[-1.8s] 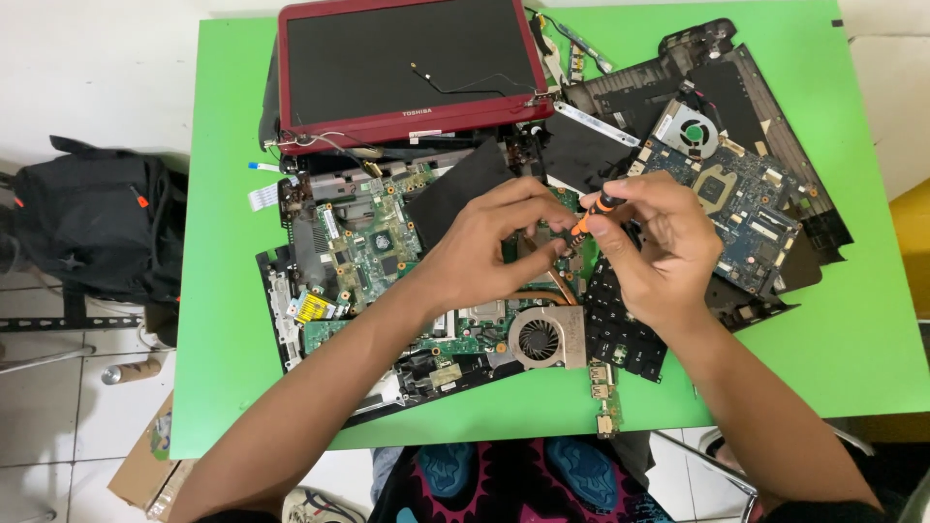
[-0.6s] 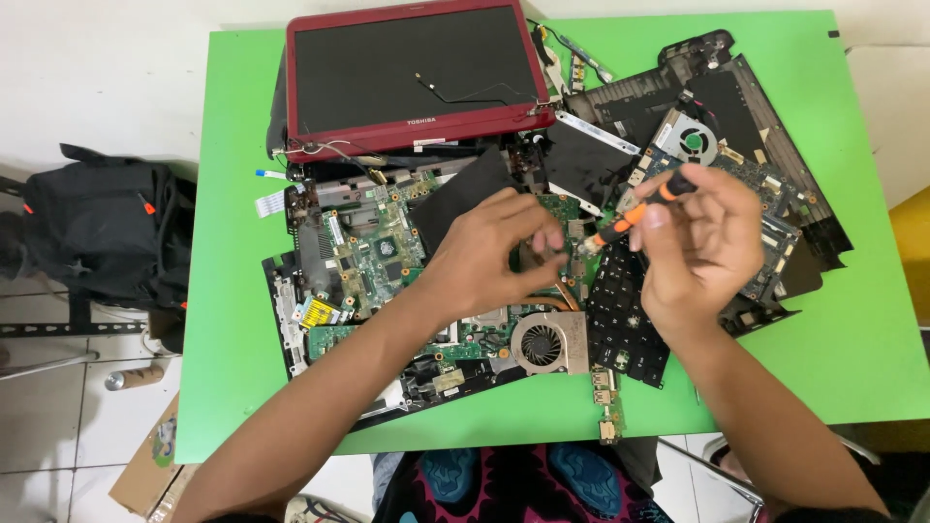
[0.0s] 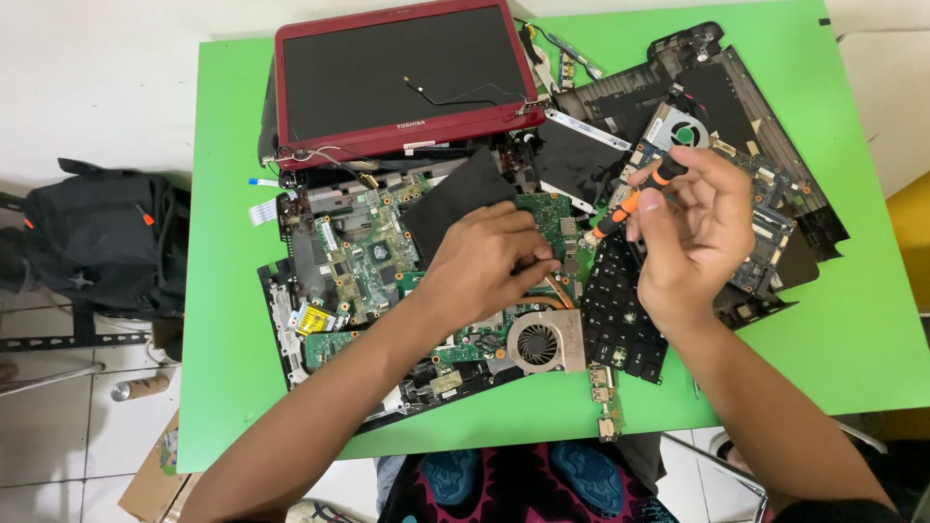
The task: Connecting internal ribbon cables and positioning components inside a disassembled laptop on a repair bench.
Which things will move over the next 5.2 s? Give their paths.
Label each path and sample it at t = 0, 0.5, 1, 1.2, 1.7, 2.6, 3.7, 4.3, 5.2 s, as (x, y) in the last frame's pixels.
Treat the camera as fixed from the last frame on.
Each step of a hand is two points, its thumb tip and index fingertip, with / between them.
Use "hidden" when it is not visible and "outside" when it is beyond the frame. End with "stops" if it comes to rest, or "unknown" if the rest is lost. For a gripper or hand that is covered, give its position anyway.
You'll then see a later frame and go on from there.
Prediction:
orange and black screwdriver: (631, 203) (630, 203) (622, 205) (623, 205) (649, 197) (614, 191) (606, 193) (615, 180) (679, 154)
black flexible sheet: (456, 200) (456, 200) (456, 200) (456, 200) (456, 200) (456, 200) (456, 200) (456, 177) (470, 164)
left hand: (557, 264)/(544, 261) (549, 258)/(540, 260) (553, 259)/(531, 266) (556, 259)/(536, 257) (562, 296)/(571, 274) (530, 255)/(540, 240) (534, 247)/(545, 237) (511, 225)/(518, 201) (531, 226)/(505, 195)
right hand: (653, 189)/(676, 160) (648, 190)/(673, 161) (641, 192)/(663, 161) (643, 190)/(665, 160) (674, 179)/(692, 143) (638, 175)/(652, 137) (611, 199)/(637, 148) (623, 181)/(658, 137) (666, 152)/(684, 120)

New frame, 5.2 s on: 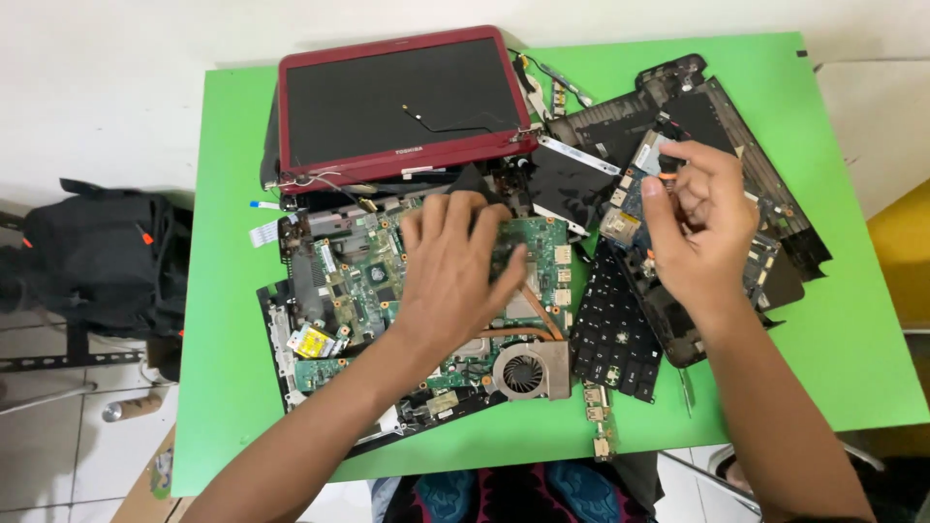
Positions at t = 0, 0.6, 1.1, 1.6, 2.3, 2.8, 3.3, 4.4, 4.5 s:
orange and black screwdriver: (664, 180) (622, 209) (609, 239) (596, 269) (596, 269) (596, 269) (596, 269) hidden hidden
black flexible sheet: (465, 189) (474, 194) (473, 201) (463, 208) (446, 159) (552, 231) (641, 178) (564, 245) (562, 270)
black drive caddy with silver rails: (568, 185) (568, 185) (569, 182) (569, 190) (490, 282) (490, 282) (504, 272) (530, 322) (533, 325)
green motherboard with fan and copper heat pipes: (485, 320) (488, 329) (488, 333) (484, 341) stops
left hand: (524, 248)/(499, 218) (516, 258)/(503, 244) (521, 261)/(522, 241) (529, 272)/(521, 266) (443, 180)/(423, 174) (502, 250)/(514, 209) (490, 245)/(487, 246) (517, 299)/(511, 244) (516, 290)/(514, 242)
right hand: (653, 178)/(668, 149) (617, 218)/(602, 193) (570, 237)/(556, 213) (589, 217)/(596, 148) (570, 229)/(556, 227) (599, 221)/(585, 210) (673, 181)/(637, 160) (570, 243)/(555, 226) (555, 266)/(542, 249)

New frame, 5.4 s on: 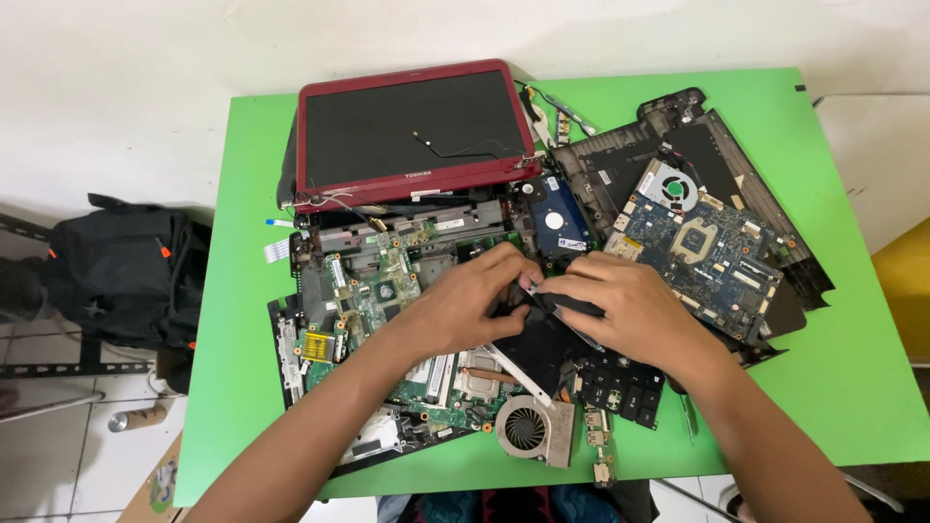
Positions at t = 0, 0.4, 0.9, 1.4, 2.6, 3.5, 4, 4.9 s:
black flexible sheet: (573, 304) (568, 311) (570, 307) (566, 307) (568, 310) (585, 322) (587, 313) (575, 316)
left hand: (526, 317)/(528, 291) (528, 315)/(526, 294) (524, 312)/(539, 271) (526, 314)/(539, 279) (528, 312)/(528, 295) (527, 309)/(536, 296) (539, 337)/(532, 293) (539, 339)/(524, 292)
right hand: (560, 303)/(547, 290) (546, 317)/(541, 302) (545, 306)/(543, 295) (542, 311)/(534, 295) (545, 312)/(544, 301) (560, 334)/(565, 322) (560, 321)/(566, 309) (550, 317)/(548, 309)

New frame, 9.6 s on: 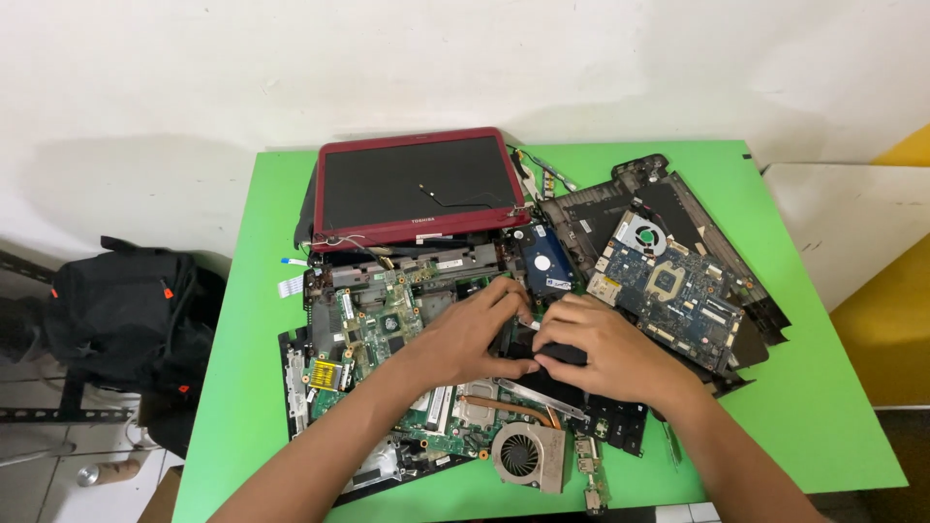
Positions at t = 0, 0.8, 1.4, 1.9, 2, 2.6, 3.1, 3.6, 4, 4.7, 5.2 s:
black flexible sheet: (562, 353) (568, 334) (573, 330) (571, 335) (571, 335) (574, 336) (571, 332) (566, 341) (568, 331) (572, 333) (568, 353)
right hand: (540, 358)/(542, 353) (549, 338)/(554, 331) (550, 334)/(556, 328) (547, 336)/(555, 332) (546, 338)/(557, 332) (552, 341)/(559, 334) (548, 336)/(554, 327) (544, 345)/(546, 338) (547, 334)/(551, 327) (552, 334)/(553, 326) (546, 354)/(541, 351)

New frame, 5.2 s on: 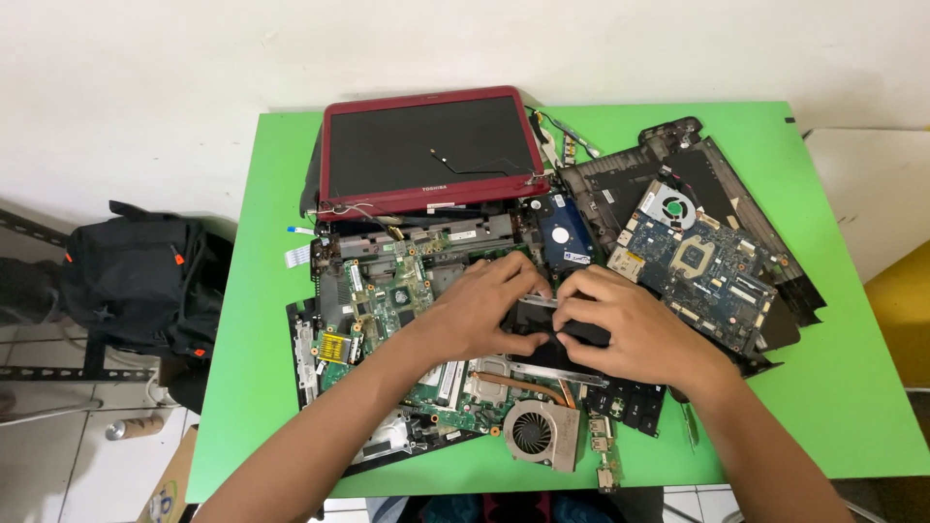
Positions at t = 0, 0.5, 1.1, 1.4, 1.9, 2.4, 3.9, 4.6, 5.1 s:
black flexible sheet: (586, 333) (590, 311) (589, 312) (587, 310) (585, 326) (588, 316) stops
right hand: (562, 333)/(557, 330) (567, 312)/(575, 306) (566, 315)/(572, 309) (563, 312)/(573, 305) (561, 331)/(571, 326) (563, 319)/(575, 313) (558, 328)/(564, 323) (556, 326)/(564, 321) (560, 322)/(573, 316)

